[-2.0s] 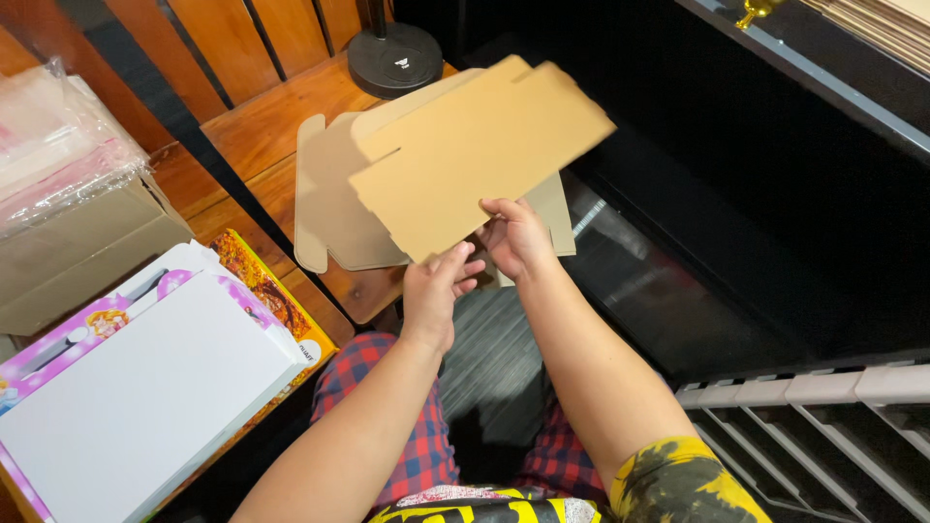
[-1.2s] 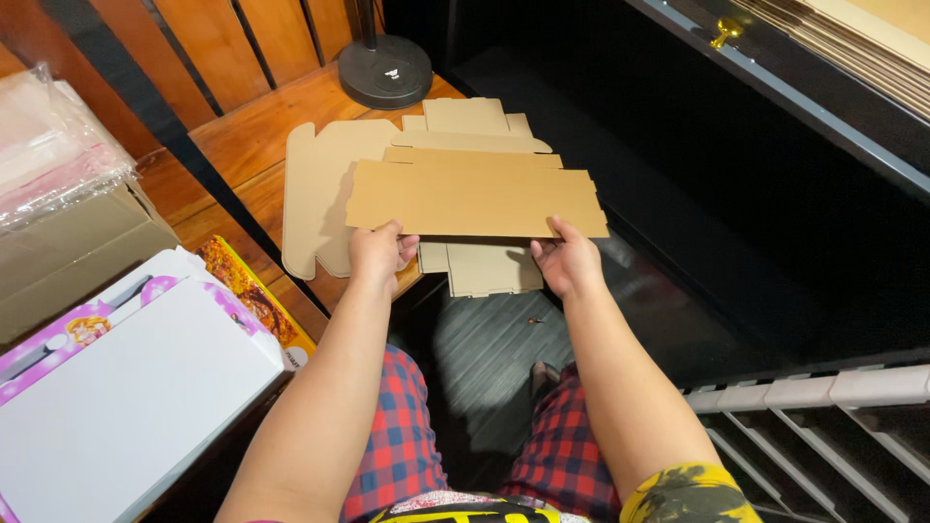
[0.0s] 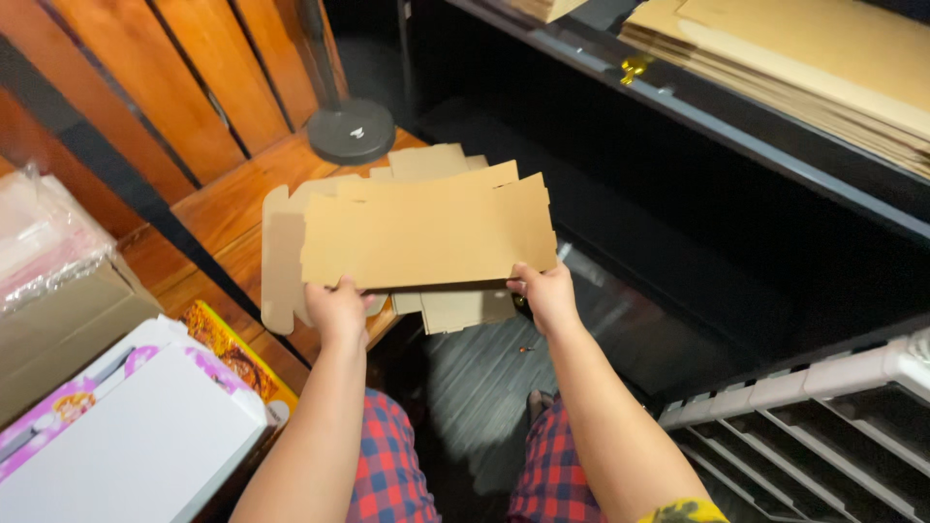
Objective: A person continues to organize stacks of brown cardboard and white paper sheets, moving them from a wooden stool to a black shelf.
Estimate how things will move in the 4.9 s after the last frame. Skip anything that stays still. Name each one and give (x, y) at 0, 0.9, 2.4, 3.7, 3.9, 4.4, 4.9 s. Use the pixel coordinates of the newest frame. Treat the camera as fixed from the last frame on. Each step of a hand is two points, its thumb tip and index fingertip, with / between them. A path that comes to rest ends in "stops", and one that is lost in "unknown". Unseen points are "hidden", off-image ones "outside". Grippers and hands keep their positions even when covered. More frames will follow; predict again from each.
brown die-cut cardboard sheet: (429, 230) outside (833, 53) (827, 68) stops
left hand: (346, 275)/(328, 273) (638, 29)/(624, 34) (698, 18)/(685, 38) (514, 186)/(498, 170) (465, 249)/(456, 239) (429, 280)/(419, 264) (474, 325)/(461, 275)
right hand: (515, 262)/(528, 249) outside outside (724, 180)/(751, 155) (601, 216)/(609, 201) (532, 274)/(535, 263) (534, 278)/(536, 267)

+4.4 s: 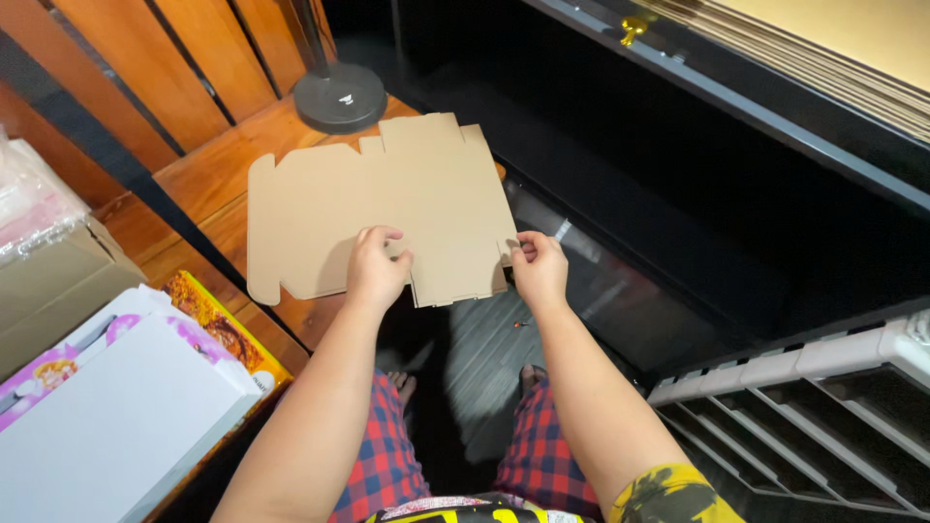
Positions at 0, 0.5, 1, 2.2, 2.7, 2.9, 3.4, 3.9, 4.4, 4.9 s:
brown die-cut cardboard sheet: (381, 211) (381, 211) (381, 211) (384, 211) (384, 211) (385, 208) (379, 211) (348, 203) (370, 201) (418, 225)
left hand: (408, 254)/(399, 238) (453, 301)/(441, 250) (453, 307)/(443, 247) (458, 307)/(444, 247) (462, 283)/(448, 245) (467, 279)/(449, 246) (430, 256)/(425, 238) (415, 262)/(428, 265) (454, 292)/(471, 287) (364, 213)/(381, 217)
right hand: (516, 249)/(519, 238) (519, 254)/(522, 242) (517, 254)/(521, 244) (515, 257)/(523, 245) (519, 241)/(525, 232) (521, 233)/(526, 224) (514, 221)/(513, 216) (441, 230)/(440, 229) (471, 238)/(465, 214) (524, 243)/(512, 218)

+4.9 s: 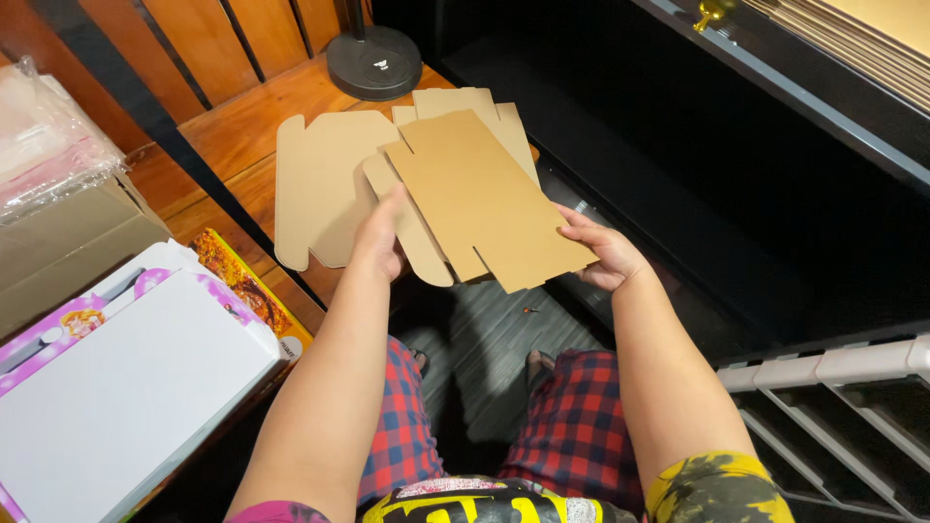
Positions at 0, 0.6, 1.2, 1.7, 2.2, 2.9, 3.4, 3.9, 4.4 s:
brown die-cut cardboard sheet: (472, 200) (454, 170) (426, 178) (440, 174) (441, 177) (430, 164) outside outside outside
left hand: (400, 184)/(413, 190) (423, 202)/(410, 199) (417, 199)/(400, 205) (375, 205)/(341, 191) (377, 214)/(365, 195) (349, 235)/(326, 199) (511, 115)/(490, 43) outside outside
right hand: (560, 228)/(548, 202) (618, 201)/(537, 207) (474, 217)/(480, 227) (507, 221)/(531, 214) (514, 222)/(520, 204) (535, 229)/(539, 192) (819, 137)/(861, 60) outside outside

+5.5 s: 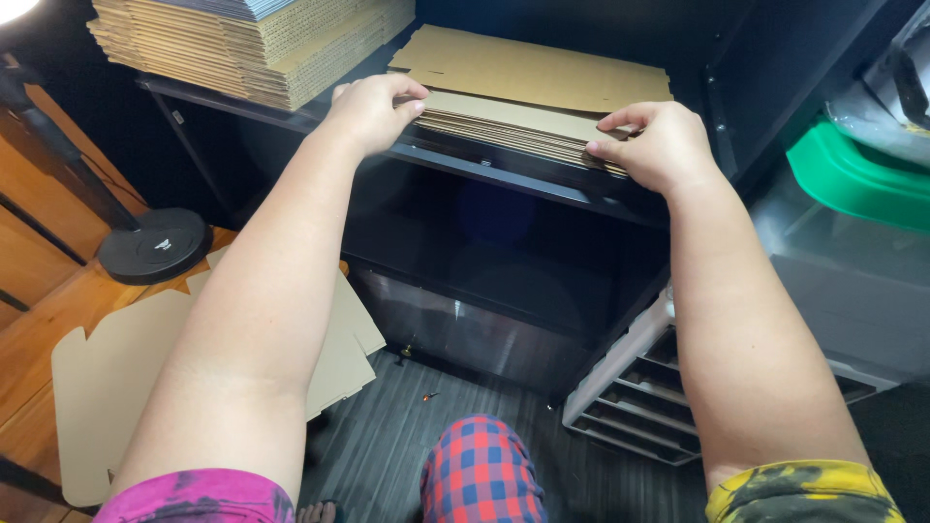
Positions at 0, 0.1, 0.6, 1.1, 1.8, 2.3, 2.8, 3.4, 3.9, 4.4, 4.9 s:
brown die-cut cardboard sheet: (530, 80) (529, 82) (528, 82) (528, 81) (485, 90) stops
brown die-cut cardboard sheet: (167, 363) (167, 363) (167, 363) (167, 363) (167, 363) (167, 363) (167, 363) (167, 363) (164, 365) (136, 373) (82, 384)
left hand: (419, 100)/(426, 97) (419, 100)/(427, 99) (417, 102)/(426, 99) (416, 103)/(425, 95) (297, 309)/(297, 295) (292, 393)/(281, 365) (318, 408)/(294, 362) (321, 412)/(294, 361) (325, 403)/(297, 356) (283, 392)/(265, 351) (223, 397)/(255, 393)
right hand: (586, 147)/(602, 130) (587, 146)/(603, 131) (622, 133)/(627, 139) (621, 138)/(631, 140) (392, 263)/(389, 245) (362, 334)/(363, 322) (379, 334)/(384, 322) (379, 338)/(378, 326) (373, 329)/(374, 315) (362, 316)/(349, 314) (256, 347)/(259, 344)

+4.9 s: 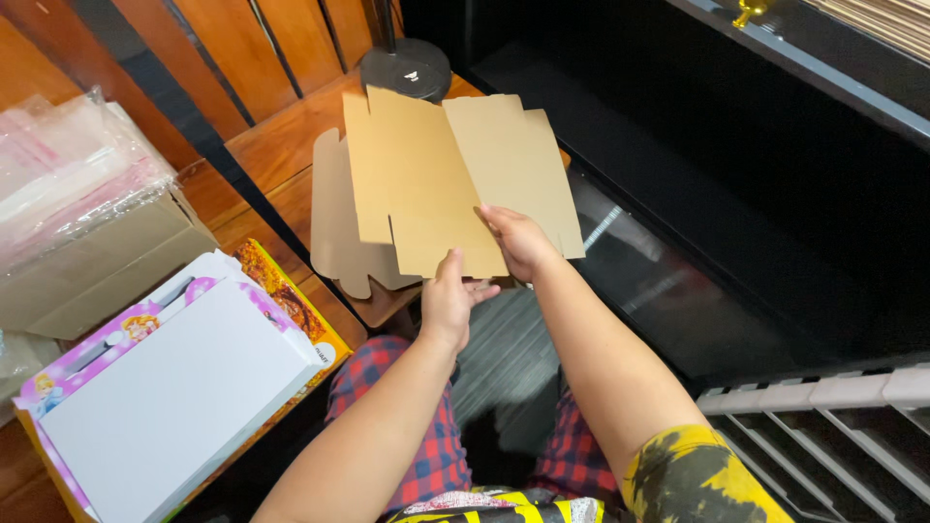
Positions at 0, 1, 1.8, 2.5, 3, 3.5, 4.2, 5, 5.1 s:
brown die-cut cardboard sheet: (418, 186) (448, 154) (473, 180) (480, 188) (521, 87) outside outside outside outside
left hand: (458, 244)/(473, 251) (500, 233)/(471, 216) (390, 213)/(381, 220) (397, 230)/(376, 224) (383, 198)/(371, 190) outside outside outside outside
right hand: (479, 208)/(475, 207) (481, 219)/(488, 193) (571, 210)/(575, 211) (565, 221)/(580, 216) (639, 176)/(670, 153) outside outside outside outside

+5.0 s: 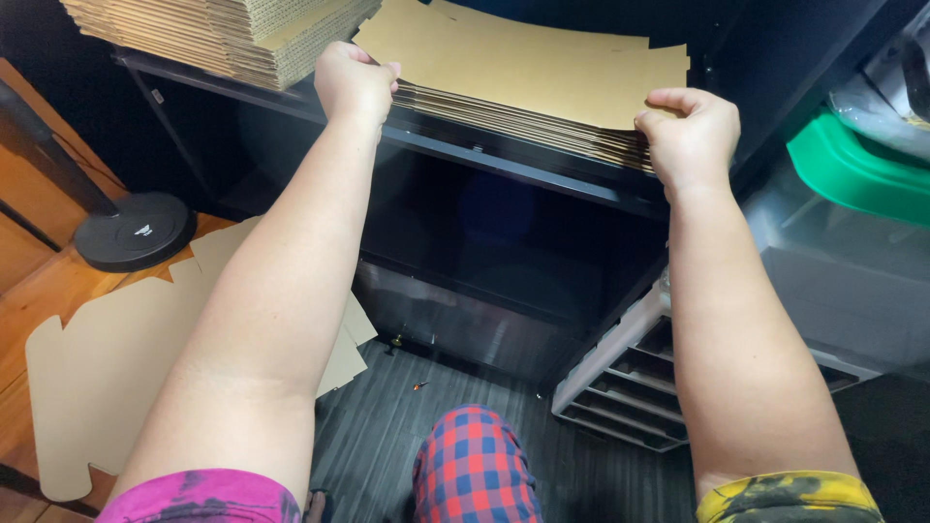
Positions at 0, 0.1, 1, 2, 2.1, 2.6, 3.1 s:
brown die-cut cardboard sheet: (520, 65) (519, 68) (522, 70) (527, 103) (527, 103) hidden hidden
left hand: (390, 67)/(373, 61) (393, 68)/(371, 61) (395, 77)/(362, 58) (281, 332)/(262, 319) (281, 358)/(260, 344) (311, 404)/(285, 360) (321, 405)/(299, 363)
right hand: (640, 117)/(649, 98) (641, 118)/(647, 102) (641, 125)/(656, 116) (356, 280)/(354, 265) (348, 300)/(347, 287) (373, 332)/(375, 318) (366, 337)/(373, 325)

